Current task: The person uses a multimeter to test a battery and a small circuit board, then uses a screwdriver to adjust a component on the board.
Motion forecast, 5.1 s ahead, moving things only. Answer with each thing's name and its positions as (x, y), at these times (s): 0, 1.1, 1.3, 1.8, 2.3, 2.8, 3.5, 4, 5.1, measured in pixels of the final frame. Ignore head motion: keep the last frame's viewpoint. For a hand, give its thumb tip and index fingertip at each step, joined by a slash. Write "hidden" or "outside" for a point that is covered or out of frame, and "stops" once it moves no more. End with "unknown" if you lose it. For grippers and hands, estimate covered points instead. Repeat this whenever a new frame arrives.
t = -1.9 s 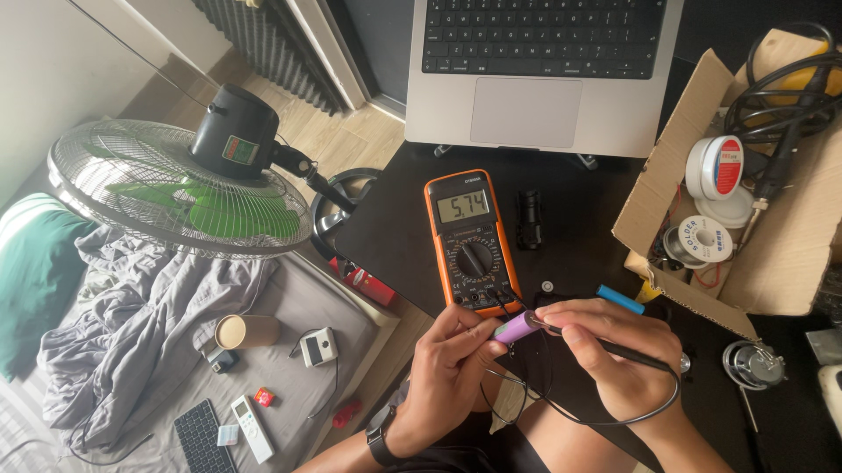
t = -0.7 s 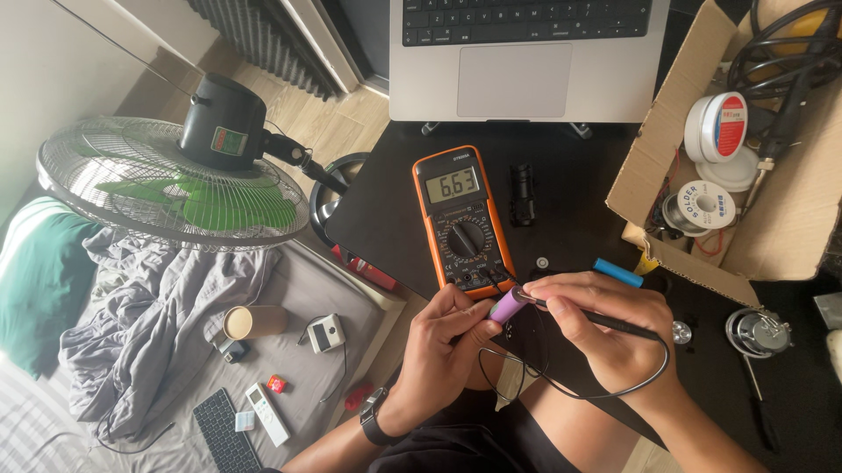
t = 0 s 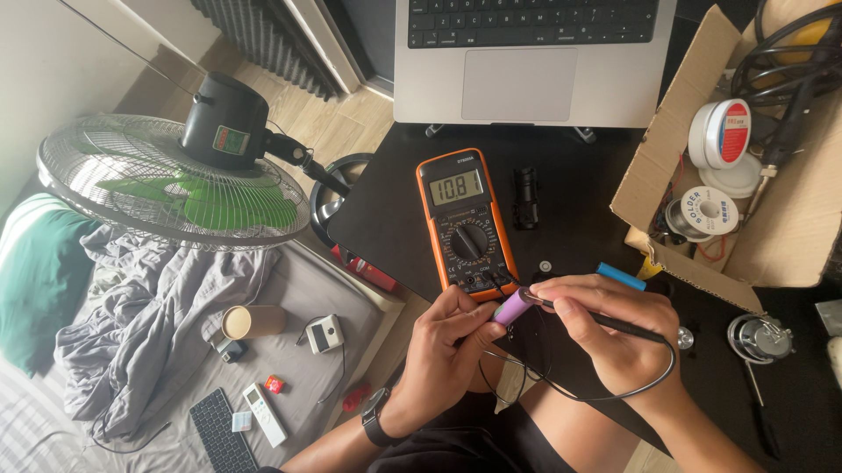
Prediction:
purple cylindrical battery: (513, 307) (516, 300) (534, 313) (545, 312) (545, 307) (541, 307) (514, 316) stops
black multimeter probe: (603, 319) (599, 299) (588, 301) (593, 296) (596, 292) (594, 292) (614, 307) (606, 325) (610, 324)
black multimeter probe: hidden (506, 349) (504, 355) (499, 368) (495, 368) hidden hidden hidden hidden
left hand: (502, 328)/(501, 306) (498, 319)/(527, 339) (515, 331)/(541, 349) (514, 328)/(527, 359) (510, 329)/(535, 341) (510, 328)/(534, 337) (493, 333)/(513, 341) (491, 329)/(513, 343) (494, 332)/(516, 347)
right hand: (557, 302)/(546, 291) (562, 296)/(551, 265) (548, 305)/(538, 277) (557, 292)/(544, 279) (563, 288)/(551, 275) (553, 298)/(551, 276) (595, 293)/(575, 276) (573, 307)/(557, 294) (574, 305)/(558, 294)

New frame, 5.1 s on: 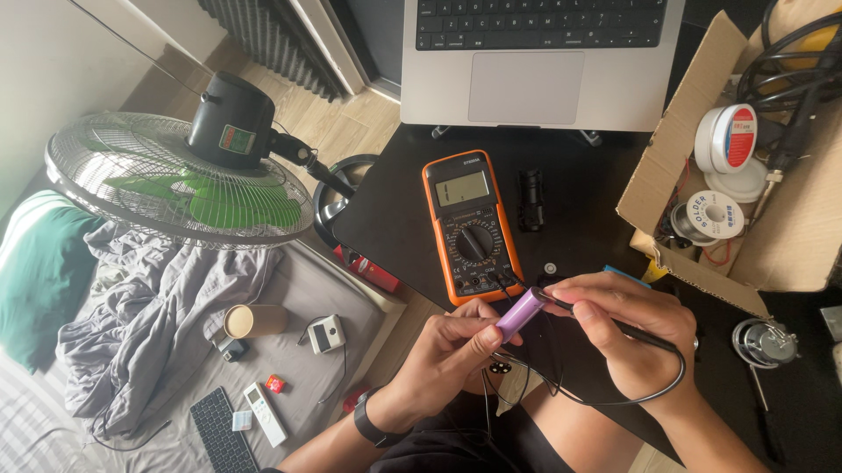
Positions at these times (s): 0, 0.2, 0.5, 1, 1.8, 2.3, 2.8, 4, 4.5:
purple cylindrical battery: (520, 314) (519, 315) (507, 310) (596, 358) (654, 360) (601, 359) (644, 305) (668, 255) (656, 252)
small green circuit board with wires: hidden hidden hidden (537, 334) (623, 314) (594, 310) (652, 277) (726, 222) hidden
black multimeter probe: (614, 323) (614, 324) (625, 323) (671, 378) (703, 420) (659, 436) (694, 406) (623, 390) (623, 390)
black multimeter probe: hidden hidden hidden hidden (402, 229) (422, 248) (422, 248) (422, 248) hidden
left hand: (499, 331)/(520, 346) (498, 331)/(519, 348) (491, 333)/(503, 335) (412, 288)/(420, 256) (395, 206)/(382, 187) (602, 371)/(604, 328) (650, 322)/(679, 298) (672, 275)/(694, 224) (648, 244)/(674, 236)
right hand: (578, 304)/(562, 294) (578, 306)/(561, 295) (584, 319)/(560, 285) (610, 376)/(629, 369) (655, 387)/(680, 394) (592, 377)/(633, 398) (671, 405)/(698, 367) (771, 213)/(761, 171) (692, 292)/(700, 273)

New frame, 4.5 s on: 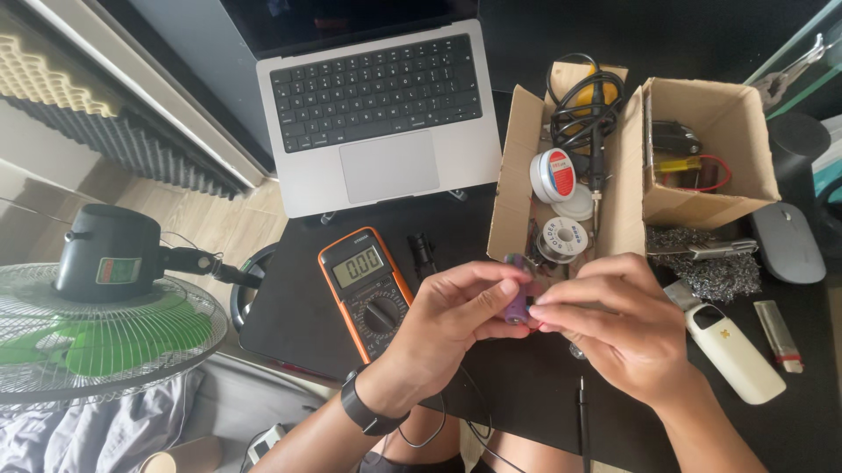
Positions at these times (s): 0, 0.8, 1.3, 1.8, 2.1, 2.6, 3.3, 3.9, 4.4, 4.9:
purple cylindrical battery: (516, 289) (514, 283) (513, 284) (514, 282) (515, 281) (513, 282) (510, 282) (505, 295) (527, 346) (539, 354)
left hand: (506, 285)/(526, 271) (498, 297)/(521, 269) (510, 318)/(523, 268) (514, 316)/(525, 273) (514, 316)/(525, 273) (513, 317)/(525, 273) (511, 319)/(521, 274) (491, 329)/(512, 292) (508, 387)/(532, 356) (525, 394)/(552, 369)
right hand: (548, 317)/(544, 303) (537, 321)/(543, 308) (537, 320)/(543, 308) (530, 323)/(541, 310) (529, 324)/(540, 312) (529, 322)/(541, 312) (527, 324)/(539, 311) (590, 282)/(583, 267) (565, 308)/(549, 279) (556, 323)/(548, 297)

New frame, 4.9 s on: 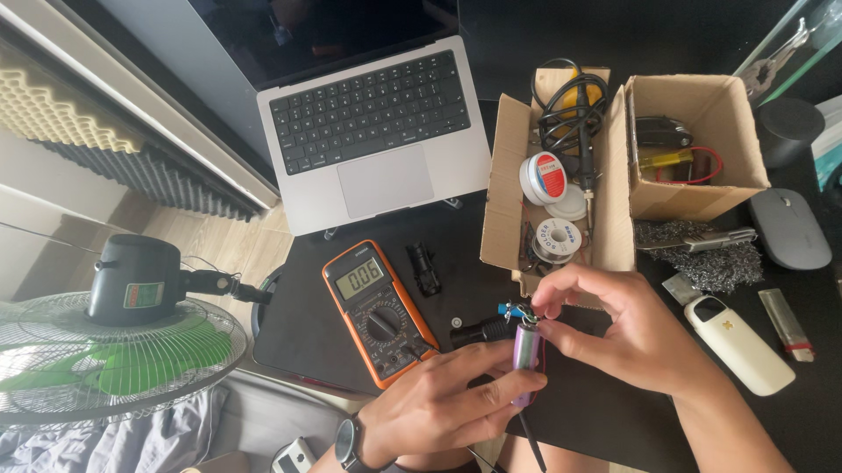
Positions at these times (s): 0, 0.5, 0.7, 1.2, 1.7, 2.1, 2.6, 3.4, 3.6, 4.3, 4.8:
purple cylindrical battery: (525, 364) (529, 364) (528, 365) (529, 364) (522, 365) (520, 363) (517, 364) (510, 358) stops
left hand: (514, 406)/(536, 379) (511, 408)/(539, 380) (511, 405)/(538, 380) (516, 402)/(538, 380) (505, 402)/(531, 381) (507, 409)/(531, 381) (506, 403)/(527, 377) (502, 389)/(522, 370) stops
right hand: (546, 331)/(537, 305) (551, 335)/(535, 295) (551, 343)/(532, 298) (545, 330)/(537, 295) (537, 327)/(539, 299) (533, 331)/(537, 303) (534, 331)/(533, 299) (530, 328)/(516, 291) stops

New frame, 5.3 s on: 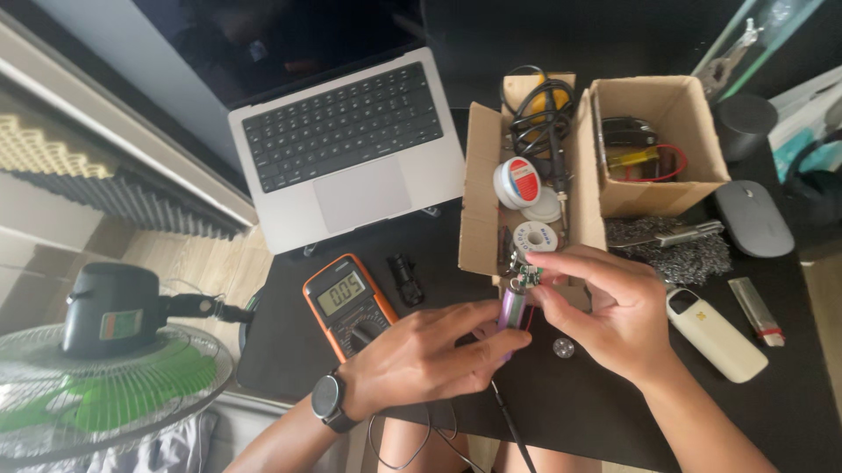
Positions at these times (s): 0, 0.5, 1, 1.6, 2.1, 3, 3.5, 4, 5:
purple cylindrical battery: (510, 317) (523, 290) (518, 296) (516, 298) (515, 300) (514, 297) (514, 296) (510, 294) (495, 296)
small green circuit board with wires: (528, 276) (544, 253) (540, 259) (536, 259) (535, 262) (533, 259) (533, 261) stops
left hand: (496, 359)/(519, 335) (507, 326)/(530, 306) (500, 332)/(527, 311) (498, 333)/(525, 312) (498, 334)/(525, 312) (497, 331)/(524, 306) (497, 331)/(521, 307) (494, 336)/(519, 305) (487, 333)/(482, 269)
right hand: (539, 294)/(534, 253) (553, 274)/(555, 231) (550, 277)/(547, 236) (543, 276)/(542, 236) (542, 278)/(541, 238) (540, 274)/(541, 235) (541, 271)/(544, 234) (541, 273)/(547, 237) (537, 278)/(545, 242)

